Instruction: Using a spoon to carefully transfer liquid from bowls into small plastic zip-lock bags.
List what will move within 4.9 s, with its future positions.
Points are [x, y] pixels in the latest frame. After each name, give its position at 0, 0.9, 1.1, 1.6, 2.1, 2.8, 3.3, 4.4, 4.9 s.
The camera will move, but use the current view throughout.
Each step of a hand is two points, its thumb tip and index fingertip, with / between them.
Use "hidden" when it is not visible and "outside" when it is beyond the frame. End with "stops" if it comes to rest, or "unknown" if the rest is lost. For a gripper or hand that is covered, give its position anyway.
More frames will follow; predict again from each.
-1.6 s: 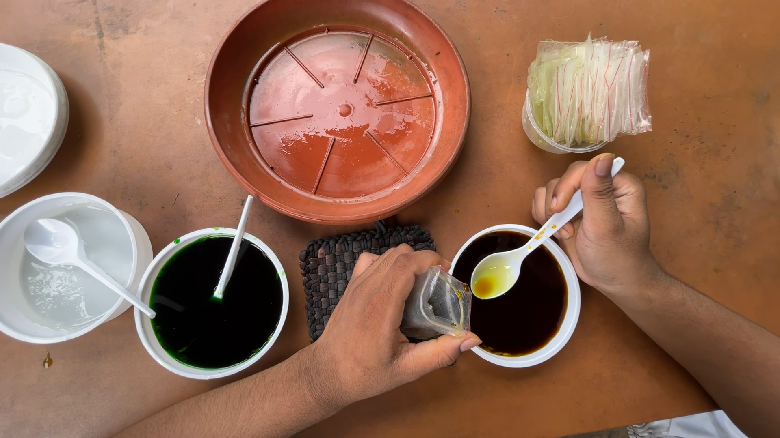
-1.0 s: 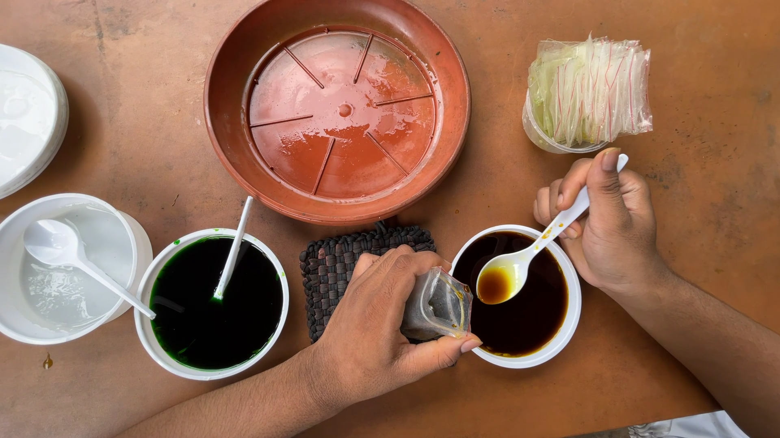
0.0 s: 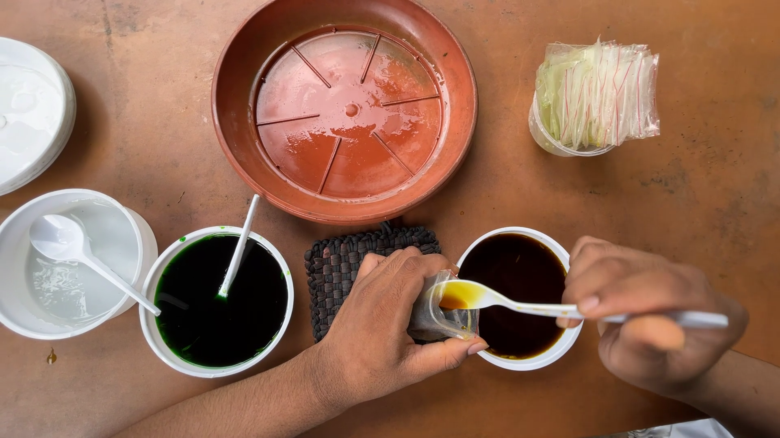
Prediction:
yellow-stained white plastic spoon: [542, 310] [544, 236] [542, 237] [541, 238] [548, 238] [562, 245] [550, 277] [551, 239] [542, 239]
small clear zip-lock bag: [441, 313] [442, 309] [442, 308] [442, 308] [443, 308] [443, 308] [437, 312] [407, 306] [403, 323]
left hand: [479, 348]/[455, 283] [479, 348]/[453, 281] [480, 350]/[453, 281] [479, 349]/[452, 281] [479, 349]/[452, 282] [479, 348]/[453, 279] [479, 348]/[455, 281] [439, 336]/[419, 278] [420, 367]/[421, 289]
right hand: [665, 333]/[590, 306] [620, 153]/[569, 207] [610, 156]/[563, 207] [606, 155]/[561, 211] [617, 152]/[571, 209] [661, 158]/[601, 213] [672, 242]/[599, 256] [635, 153]/[580, 207] [615, 158]/[566, 211]

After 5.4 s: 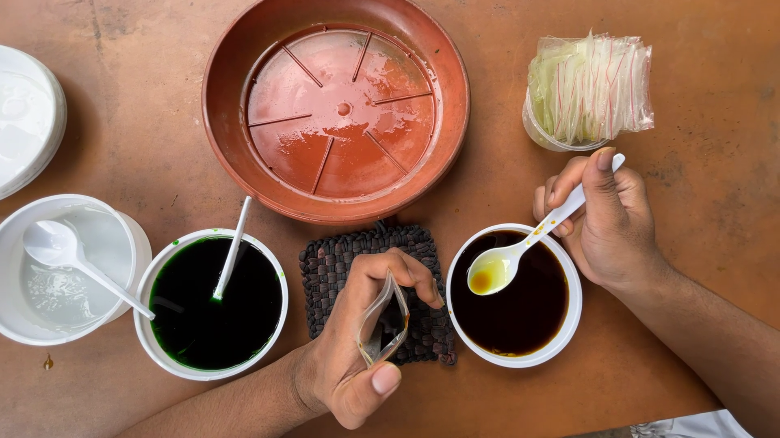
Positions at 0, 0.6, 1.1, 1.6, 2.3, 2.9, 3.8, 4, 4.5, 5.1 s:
yellow-stained white plastic spoon: [537, 234] [538, 233] [537, 236] [536, 237] [542, 239] [563, 247] [542, 315] [558, 275] [548, 232] [541, 237]
small clear zip-lock bag: [384, 322] [410, 312] [431, 308] [434, 309] [435, 307] [443, 302] [441, 305] stops
left hand: [394, 369]/[411, 287] [437, 344]/[419, 291] [469, 348]/[433, 292] [471, 348]/[437, 296] [473, 348]/[444, 285] [478, 342]/[450, 271] [477, 337]/[454, 277] [476, 337]/[452, 272] [470, 335]/[447, 275] [470, 336]/[446, 275]
right hand: [607, 153]/[559, 207] [606, 151]/[560, 206] [602, 152]/[556, 210] [599, 156]/[554, 212] [609, 152]/[564, 209] [668, 153]/[601, 213] [658, 356]/[588, 314] [702, 239]/[615, 252] [634, 144]/[576, 203] [612, 149]/[559, 211]

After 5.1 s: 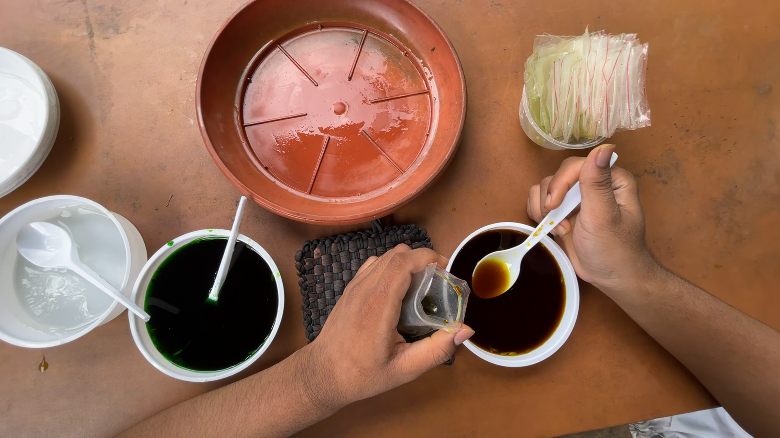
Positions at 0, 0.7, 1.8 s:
yellow-stained white plastic spoon: [537, 235] [538, 234] [536, 196]
small clear zip-lock bag: [433, 302] [432, 301] [411, 290]
left hand: [467, 335]/[442, 274] [466, 335]/[441, 273] [447, 315]/[413, 270]
right hand: [608, 147]/[556, 209] [610, 144]/[560, 206] [625, 60]/[563, 152]

